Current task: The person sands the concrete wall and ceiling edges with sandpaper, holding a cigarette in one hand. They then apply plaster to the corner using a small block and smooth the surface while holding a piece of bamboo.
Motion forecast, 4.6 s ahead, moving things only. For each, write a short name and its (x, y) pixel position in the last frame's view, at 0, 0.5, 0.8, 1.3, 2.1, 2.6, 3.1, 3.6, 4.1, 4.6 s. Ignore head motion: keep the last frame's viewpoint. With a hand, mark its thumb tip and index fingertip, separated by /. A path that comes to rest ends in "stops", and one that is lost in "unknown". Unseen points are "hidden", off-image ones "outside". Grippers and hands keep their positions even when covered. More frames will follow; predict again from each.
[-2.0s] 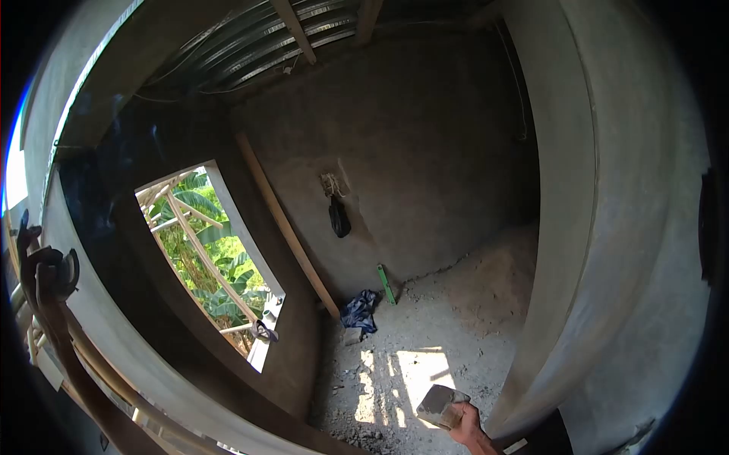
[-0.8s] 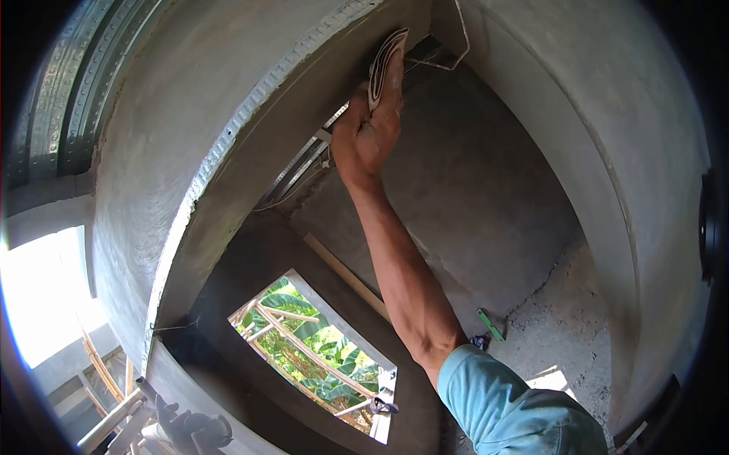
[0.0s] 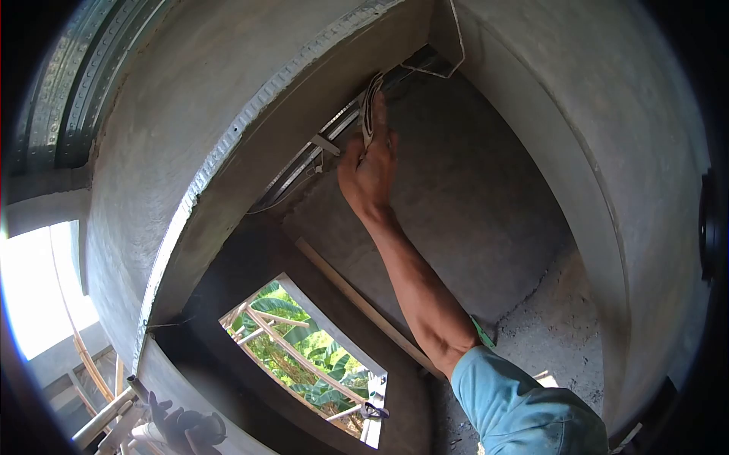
folded sandpaper pad: (371, 106) (378, 66) (373, 79) (392, 62) (403, 85) (402, 66) (386, 72) (260, 235) (244, 256) (248, 226)
left hand: (189, 427)/(177, 412) (180, 427)/(186, 411) (190, 427)/(186, 418) (188, 428)/(191, 415) (180, 425)/(183, 408) (194, 429)/(187, 412) (186, 427)/(193, 420) (191, 423)/(192, 419) (189, 424)/(190, 420) (190, 425)/(171, 403)
right hand: (355, 137)/(380, 92) (344, 95)/(381, 62) (343, 103)/(374, 67) (365, 100)/(397, 57) (386, 117)/(412, 72) (383, 95)/(411, 55) (369, 104)/(398, 62) (274, 263)/(275, 220) (268, 273)/(262, 234) (258, 254)/(252, 217)

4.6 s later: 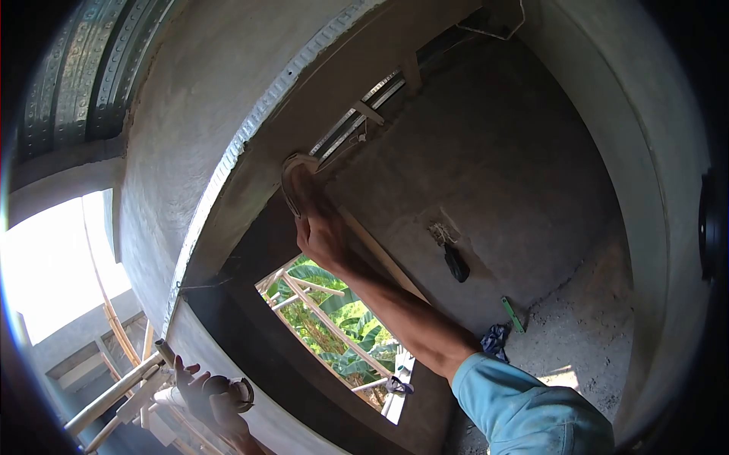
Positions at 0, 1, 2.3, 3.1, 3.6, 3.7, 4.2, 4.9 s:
folded sandpaper pad: (295, 182) (483, 24) (459, 17) outside outside outside outside outside
left hand: (215, 392)/(197, 367) (214, 393)/(178, 360) (208, 396)/(198, 366) (216, 392)/(179, 357) (216, 395)/(216, 381) (214, 393)/(217, 380) (212, 392)/(220, 383) (213, 394)/(209, 379)
right hand: (304, 212)/(301, 172) (473, 42)/(497, 10) (473, 45)/(492, 3) (413, 29)/outside (469, 28)/outside (467, 10)/outside (457, 14)/outside (422, 40)/outside

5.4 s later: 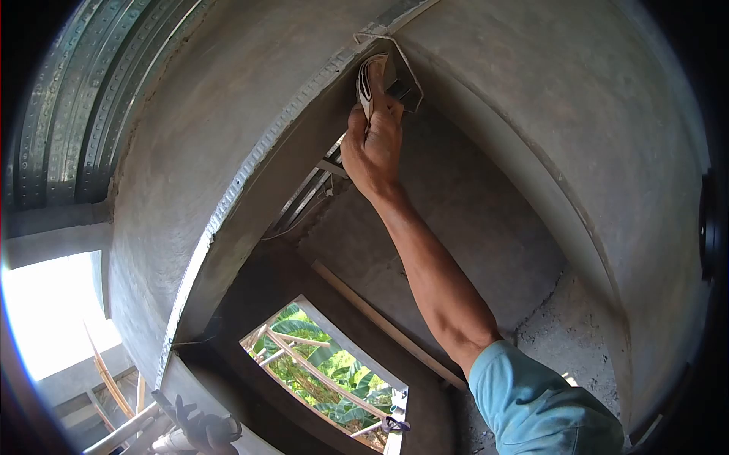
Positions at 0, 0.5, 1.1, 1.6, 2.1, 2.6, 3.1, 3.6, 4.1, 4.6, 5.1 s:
folded sandpaper pad: (370, 83) (369, 82) (357, 92) (381, 96) (288, 248) (378, 107) (379, 114) (379, 121) (378, 131) (329, 206) (264, 275)
left hand: (211, 428)/(182, 401) (206, 426)/(207, 420) (208, 425)/(178, 400) (211, 428)/(176, 402) (206, 423)/(214, 426) (209, 428)/(203, 420) (206, 426)/(205, 415) (207, 427)/(169, 401) (208, 427)/(197, 409) (207, 423)/(215, 425) (211, 425)/(175, 403)
right hand: (360, 116)/(375, 69) (368, 109)/(380, 64) (347, 120)/(356, 73) (364, 127)/(379, 85) (303, 270)/(291, 232) (370, 134)/(382, 99) (368, 148)/(373, 115) (366, 160)/(376, 126) (371, 165)/(379, 124) (331, 234)/(332, 196) (290, 295)/(280, 258)

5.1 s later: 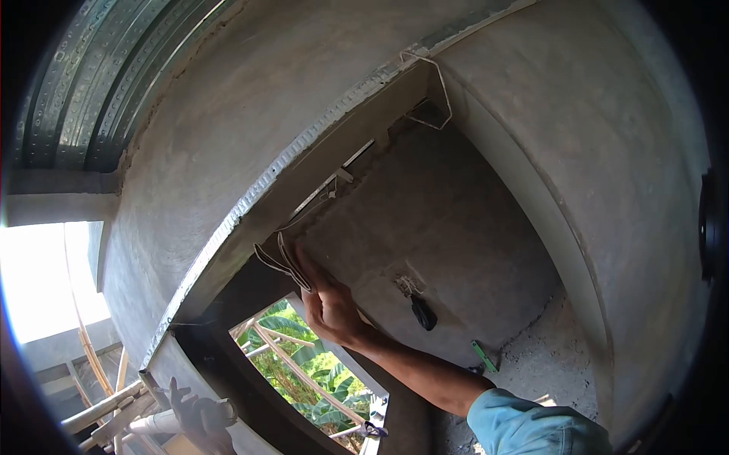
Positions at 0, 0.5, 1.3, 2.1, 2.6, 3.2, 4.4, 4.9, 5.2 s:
folded sandpaper pad: (286, 262) (419, 116) (450, 231) (484, 331) (484, 326) (431, 172) (425, 106) (428, 116) (432, 110)
cigarette: hidden hidden hidden (325, 6) (369, 16) (355, 28) (349, 33) stops
bent metal rod clamp: (445, 94) (445, 94) (445, 94) (444, 97) (432, 119) (380, 72) (367, 86) stops
left hand: (206, 408)/(170, 383) (205, 410)/(174, 381) (204, 409)/(175, 381) (439, 67)/(367, 9) (439, 74)/(395, 21) (392, 81)/(384, 29) (388, 91)/(371, 38) stops
right hand: (308, 283)/(304, 246) (411, 145)/(432, 102) (451, 250)/(453, 219) (490, 347)/(484, 333) (486, 342)/(488, 320) (429, 163)/(422, 159) (408, 106)/(412, 86) (414, 118)/(412, 107) (408, 101)/(410, 94)

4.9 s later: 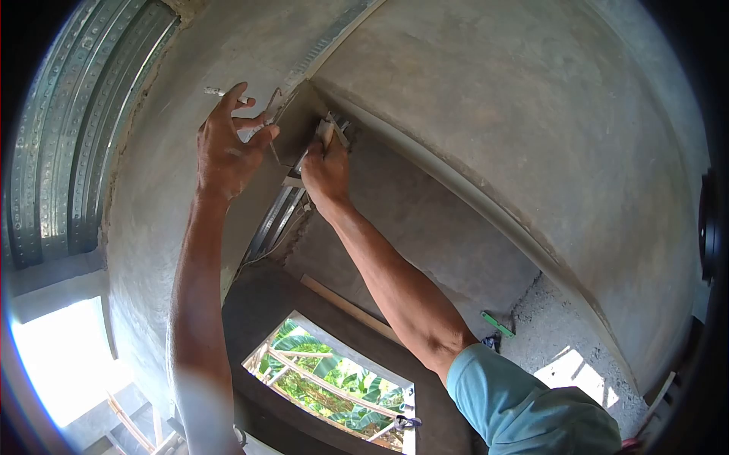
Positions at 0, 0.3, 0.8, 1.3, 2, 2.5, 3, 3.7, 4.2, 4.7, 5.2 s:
folded sandpaper pad: (330, 133) (333, 125) (312, 108) (318, 113) (306, 89) (371, 250) (470, 361) (339, 194) (356, 157) hidden hidden
cigarette: (223, 93) (225, 95) (227, 96) (227, 95) (226, 99) (220, 97) (224, 97) (210, 112) (198, 118) stops
bent metal rod clamp: (268, 123) (266, 122) (265, 121) (264, 124) (265, 103) (271, 128) hidden hidden hidden hidden hidden
left hand: (273, 132)/(245, 87) (273, 137)/(247, 89) (269, 133)/(247, 87) (268, 134)/(245, 87) (259, 140)/(243, 91) (270, 135)/(240, 88) (270, 130)/(246, 102) (261, 121)/(256, 116) (261, 120)/(261, 107) (264, 111)/(261, 103) (262, 110)/(259, 101)
right hand: (315, 141)/(314, 129) (303, 127)/(308, 117) (298, 120)/(296, 113) (305, 122)/(305, 113) (278, 109)/(291, 95) (372, 256)/(367, 239) (477, 352)/(469, 348) (342, 176)/(345, 206) (336, 149)/(337, 163) (329, 134)/(328, 138) (319, 144)/(317, 141)

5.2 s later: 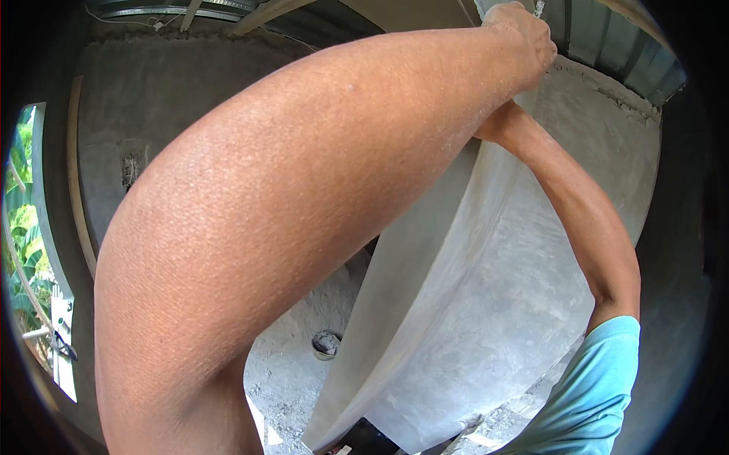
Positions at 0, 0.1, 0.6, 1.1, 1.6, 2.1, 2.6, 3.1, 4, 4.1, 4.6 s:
folded sandpaper pad: hidden hidden hidden hidden hidden hidden hidden (468, 149) (478, 127) (464, 144) (454, 124)
left hand: (519, 69)/(517, 60) (519, 66)/(518, 57) (519, 60)/(515, 54) (517, 61)/(516, 57) (528, 57)/(526, 53) (524, 63)/(522, 55) (519, 63)/(517, 54) (518, 60)/(518, 54) (517, 62)/(514, 52) (512, 60)/(511, 52) (504, 64)/(506, 53)
right hand: (445, 86)/(437, 76) (445, 87)/(438, 79) (461, 101)/(453, 92) (437, 102)/(429, 89) (456, 114)/(445, 100) (446, 104)/(440, 90) (468, 101)/(457, 85) (477, 120)/(474, 104) (492, 111)/(492, 98) (492, 135)/(490, 118) (460, 97)/(462, 89)

